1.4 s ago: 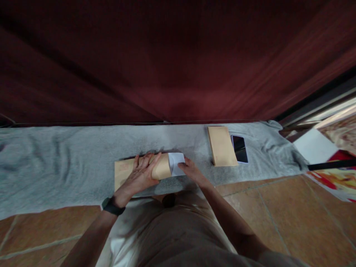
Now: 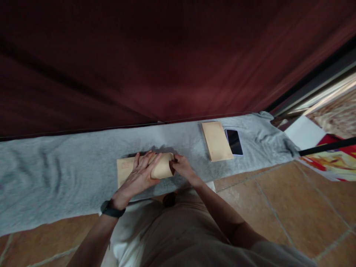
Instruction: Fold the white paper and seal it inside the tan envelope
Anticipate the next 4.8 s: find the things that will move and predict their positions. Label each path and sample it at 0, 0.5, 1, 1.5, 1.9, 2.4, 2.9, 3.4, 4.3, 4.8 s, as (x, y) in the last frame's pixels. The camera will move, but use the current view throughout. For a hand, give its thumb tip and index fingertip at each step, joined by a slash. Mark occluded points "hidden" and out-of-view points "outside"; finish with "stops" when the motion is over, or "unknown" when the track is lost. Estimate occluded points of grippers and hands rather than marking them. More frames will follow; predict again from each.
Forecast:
tan envelope: (145, 169) (152, 149) (155, 146) (155, 155) stops
left hand: (157, 177)/(160, 154) (146, 164)/(140, 158) (162, 165)/(159, 161) (156, 171)/(153, 165) (158, 148)/(158, 139) (162, 145)/(164, 136) (169, 161)/(170, 149) (174, 183)/(177, 169) (156, 176)/(160, 164) (156, 166)/(156, 154)
right hand: (170, 164)/(168, 163) (171, 156)/(170, 155) (172, 159)/(171, 157) (167, 166)/(161, 158) (161, 172)/(159, 161) (161, 170)/(158, 161) (171, 162)/(167, 155) (173, 161)/(167, 154) (155, 162)/(150, 154) (161, 178)/(156, 166)

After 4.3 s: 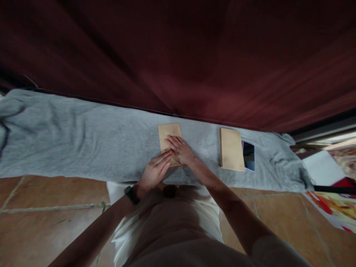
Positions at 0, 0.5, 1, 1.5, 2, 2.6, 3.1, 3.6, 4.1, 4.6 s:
tan envelope: (171, 145) (172, 144) (171, 145) (172, 145) (176, 139) (173, 152) (172, 152) (171, 150) (185, 138) (183, 146)
left hand: (169, 164)/(175, 154) (170, 155)/(171, 144) (173, 147)/(175, 139) (166, 157)/(161, 150) (159, 144)/(156, 143) (160, 141)/(157, 132) (180, 150)/(181, 140) (193, 167)/(193, 155) (191, 161)/(188, 142) (176, 167)/(177, 158)
right hand: (168, 151)/(165, 142) (170, 168)/(168, 155) (171, 172)/(169, 159) (172, 170)/(168, 160) (195, 149)/(192, 146) (187, 163)/(185, 160) (188, 162)/(187, 161) unknown

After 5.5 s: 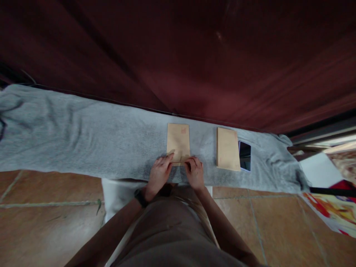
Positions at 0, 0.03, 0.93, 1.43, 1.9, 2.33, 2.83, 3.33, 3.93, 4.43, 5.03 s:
left hand: (171, 164)/(174, 154) (171, 164)/(174, 155) (173, 178)/(175, 165) (169, 161)/(169, 150) (170, 152)/(168, 141) (170, 154)/(169, 145) (178, 162)/(180, 152) (183, 178)/(181, 160) (177, 174)/(180, 159) (174, 177)/(174, 160) (189, 157)/(192, 147)
right hand: (186, 163)/(185, 163) (187, 163)/(185, 163) (177, 177)/(178, 164) (185, 173)/(185, 163) (182, 167)/(184, 156) (171, 168)/(173, 156) (175, 172)/(176, 160) (182, 171)/(183, 159) (174, 171)/(176, 157) (177, 173)/(179, 160) (177, 173)/(179, 162)

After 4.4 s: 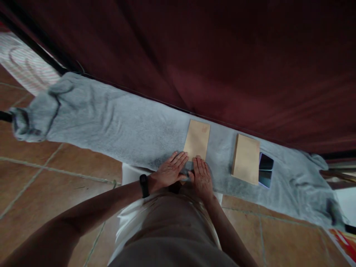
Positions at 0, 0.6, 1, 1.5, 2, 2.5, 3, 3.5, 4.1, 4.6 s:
tan envelope: (196, 141) (197, 140) (197, 139) (197, 138) (197, 140) (198, 139) (198, 140) (197, 139) (204, 142) (199, 143)
left hand: (187, 175)/(189, 159) (204, 158)/(208, 149) (201, 157)/(206, 149) (197, 160)/(203, 153) (192, 160)/(201, 156) (192, 156)/(199, 147) (187, 154)/(188, 142) (189, 153)/(184, 137) (197, 156)/(192, 144) (190, 157)/(187, 143)
right hand: (190, 172)/(194, 159) (190, 172)/(194, 162) (199, 174)/(201, 161) (201, 147)/(195, 141) (196, 135)/(195, 127) (201, 151)/(198, 142) (194, 171)/(199, 159) (195, 167)/(198, 157) (204, 159)/(201, 163) (202, 166)/(194, 168)

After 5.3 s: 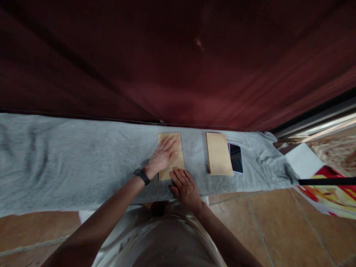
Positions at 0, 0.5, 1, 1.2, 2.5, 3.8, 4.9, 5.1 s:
left hand: (175, 152)/(176, 143) (178, 147)/(181, 138) (178, 158)/(183, 149) (178, 164)/(183, 154) (172, 201)/(176, 178) (165, 199)/(169, 178) stops
right hand: (172, 187)/(170, 173) (172, 187)/(170, 173) (173, 187)/(170, 173) (173, 188)/(170, 174) (180, 187)/(176, 174) (173, 173)/(171, 161) (163, 148)/(166, 138) (158, 156)/(160, 144)

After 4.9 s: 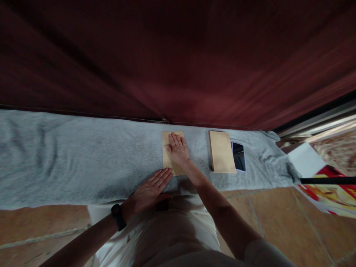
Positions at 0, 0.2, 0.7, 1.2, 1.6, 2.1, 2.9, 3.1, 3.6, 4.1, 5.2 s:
tan envelope: (174, 153) (175, 153) (174, 152) (174, 152) (175, 152) (165, 140) (164, 149) stops
left hand: (170, 195)/(174, 176) (169, 195)/(174, 176) (169, 194)/(174, 176) (169, 193)/(174, 175) (174, 180)/(177, 172) (172, 163)/(171, 159) (167, 182)/(170, 179) (171, 185)/(169, 170) (171, 187)/(167, 170) (167, 189)/(161, 170) (161, 183)/(162, 170)
right hand: (167, 146)/(170, 136) (162, 154)/(164, 142) (172, 154)/(176, 143) (181, 162)/(184, 151) (188, 167)/(188, 161) (187, 157)/(180, 155) (179, 178)/(173, 167) (173, 182)/(167, 171) (174, 181)/(171, 169) (175, 180)/(174, 168) (165, 182)/(164, 170)

